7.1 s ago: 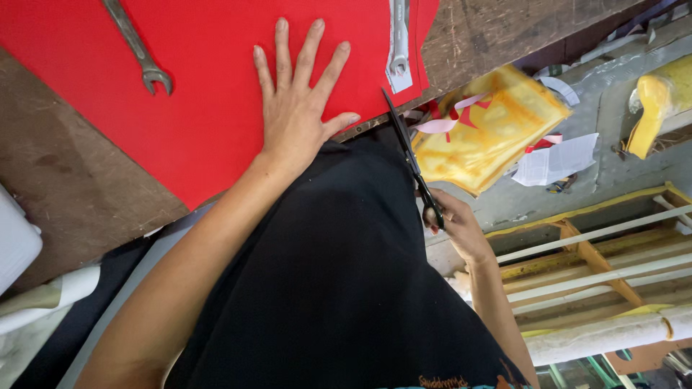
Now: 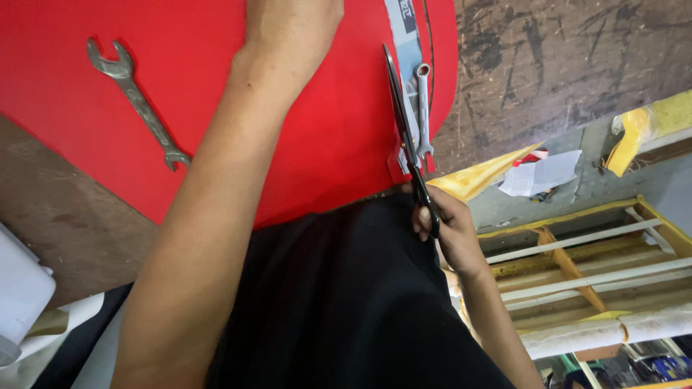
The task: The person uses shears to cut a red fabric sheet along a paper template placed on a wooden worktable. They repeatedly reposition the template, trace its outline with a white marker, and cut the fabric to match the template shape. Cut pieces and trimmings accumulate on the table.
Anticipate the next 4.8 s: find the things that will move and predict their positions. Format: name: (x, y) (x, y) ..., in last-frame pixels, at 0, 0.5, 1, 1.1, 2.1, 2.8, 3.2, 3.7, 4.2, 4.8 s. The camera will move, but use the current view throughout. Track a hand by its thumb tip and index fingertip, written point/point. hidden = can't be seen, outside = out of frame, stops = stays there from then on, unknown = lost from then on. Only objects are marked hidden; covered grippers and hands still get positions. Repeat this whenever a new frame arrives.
black-handled shears: (409, 146) (410, 127) (409, 111) (409, 112) (402, 68) (398, 37) (398, 23) (403, 10) outside outside
right hand: (419, 208)/(406, 189) (421, 194)/(408, 173) (422, 180)/(408, 160) (422, 178)/(408, 158) (421, 144)/(405, 127) (422, 118)/(405, 104) (423, 106)/(408, 90) (433, 94)/(417, 80) (470, 59)/(448, 45) (511, 9)/(482, 1)

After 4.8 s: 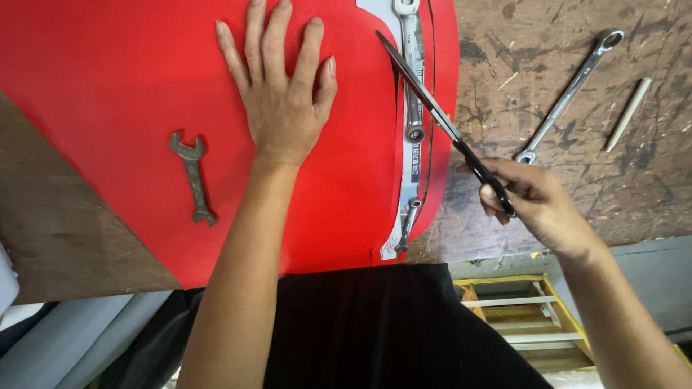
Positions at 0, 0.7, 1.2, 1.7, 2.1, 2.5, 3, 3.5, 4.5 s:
black-handled shears: (446, 124) (471, 93) (468, 76) (469, 74) (436, 89) (397, 115) (379, 123) (371, 109) (363, 99)
right hand: (480, 193)/(464, 173) (548, 156)/(518, 132) (560, 135)/(522, 103) (576, 137)/(524, 96) (482, 158)/(471, 135) (407, 181)/(398, 162) (377, 183)/(369, 163) (367, 181)/(362, 158) (360, 172)/(354, 151)

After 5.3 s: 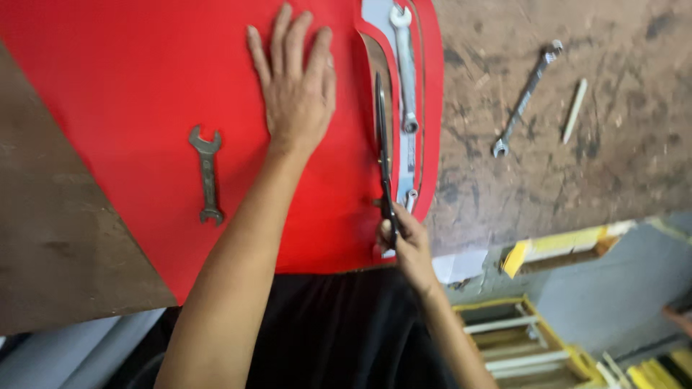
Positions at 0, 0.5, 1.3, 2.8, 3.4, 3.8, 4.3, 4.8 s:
black-handled shears: (385, 168) (484, 175) outside outside outside outside (648, 103) (596, 142)
thin red fabric trimming strip: (434, 113) (434, 113) (434, 113) (434, 113) (434, 113) (434, 113) (430, 172) (461, 264)
left hand: (328, 60)/(325, 31) (356, 56)/(348, 26) (391, 51)/(371, 20) (393, 62)/(389, 15) (392, 59)/(381, 18) (391, 55)/(379, 13) (435, 135)/(434, 88) (452, 253)/(456, 235)
right hand: (383, 221)/(377, 203) (474, 221)/(463, 204) outside (615, 16)/(594, 22) outside outside (675, 165)/(628, 152) (580, 182)/(567, 168)

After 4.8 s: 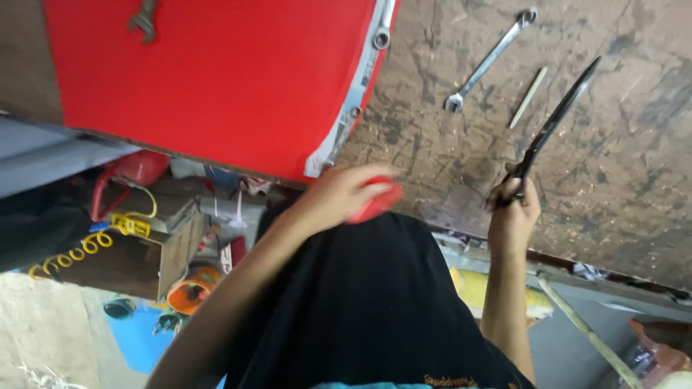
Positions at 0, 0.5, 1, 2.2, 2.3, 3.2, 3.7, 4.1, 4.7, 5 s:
black-handled shears: (537, 143) (576, 117) stops
curved newspaper template strip: (367, 70) (367, 70) (367, 70) (367, 70) (367, 70) (231, 85) (213, 40) stops
small silver combination wrench: (343, 137) (343, 137) (361, 120) (236, 51) stops
large silver ratchet wrench: (387, 13) (387, 13) (387, 13) (432, 69) (435, 73) (457, 51) stops
white marker pencil: (528, 97) (528, 97) (528, 97) hidden hidden (384, 144) (369, 181) (342, 177) (339, 184) (348, 180)
left hand: (371, 191)/(383, 179) (170, 213)/(165, 198) (349, 136)/(351, 113) (335, 81)/(339, 58) (362, 96)/(353, 56) outside (322, 171)/(358, 108) (317, 171)/(360, 116) stops
right hand: (513, 182)/(507, 169) (532, 156)/(553, 147) (491, 106)/(524, 79) unknown

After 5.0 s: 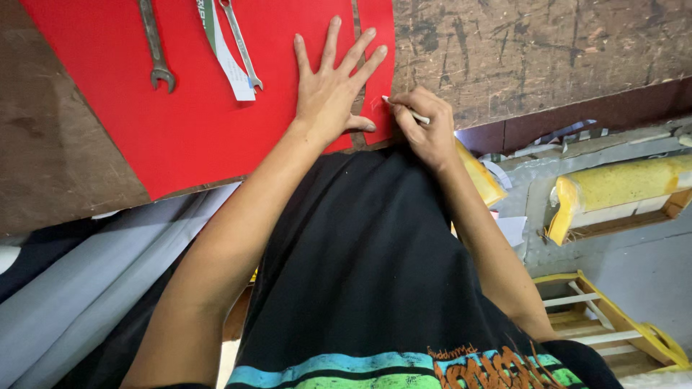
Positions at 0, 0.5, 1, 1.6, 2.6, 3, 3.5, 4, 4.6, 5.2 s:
curved newspaper template strip: (218, 45) (218, 45) (218, 45) (218, 45) (218, 45) outside outside outside (134, 33) (199, 2)
white marker pencil: (407, 110) (406, 135) (431, 130) (463, 108) (486, 46) (458, 31) outside outside outside hidden
curved red fabric piece: (379, 41) (379, 41) (379, 41) outside hidden hidden hidden hidden hidden hidden
left hand: (368, 134)/(382, 47) (366, 139)/(382, 46) (365, 141)/(381, 46) (372, 14)/outside outside outside outside outside (162, 41)/outside (214, 14)/outside
right hand: (398, 107)/(392, 101) (397, 132)/(392, 128) (422, 127)/(415, 123) (449, 107)/(449, 105) (476, 50)/(464, 52) (442, 46)/(433, 39) outside outside outside (214, 13)/outside

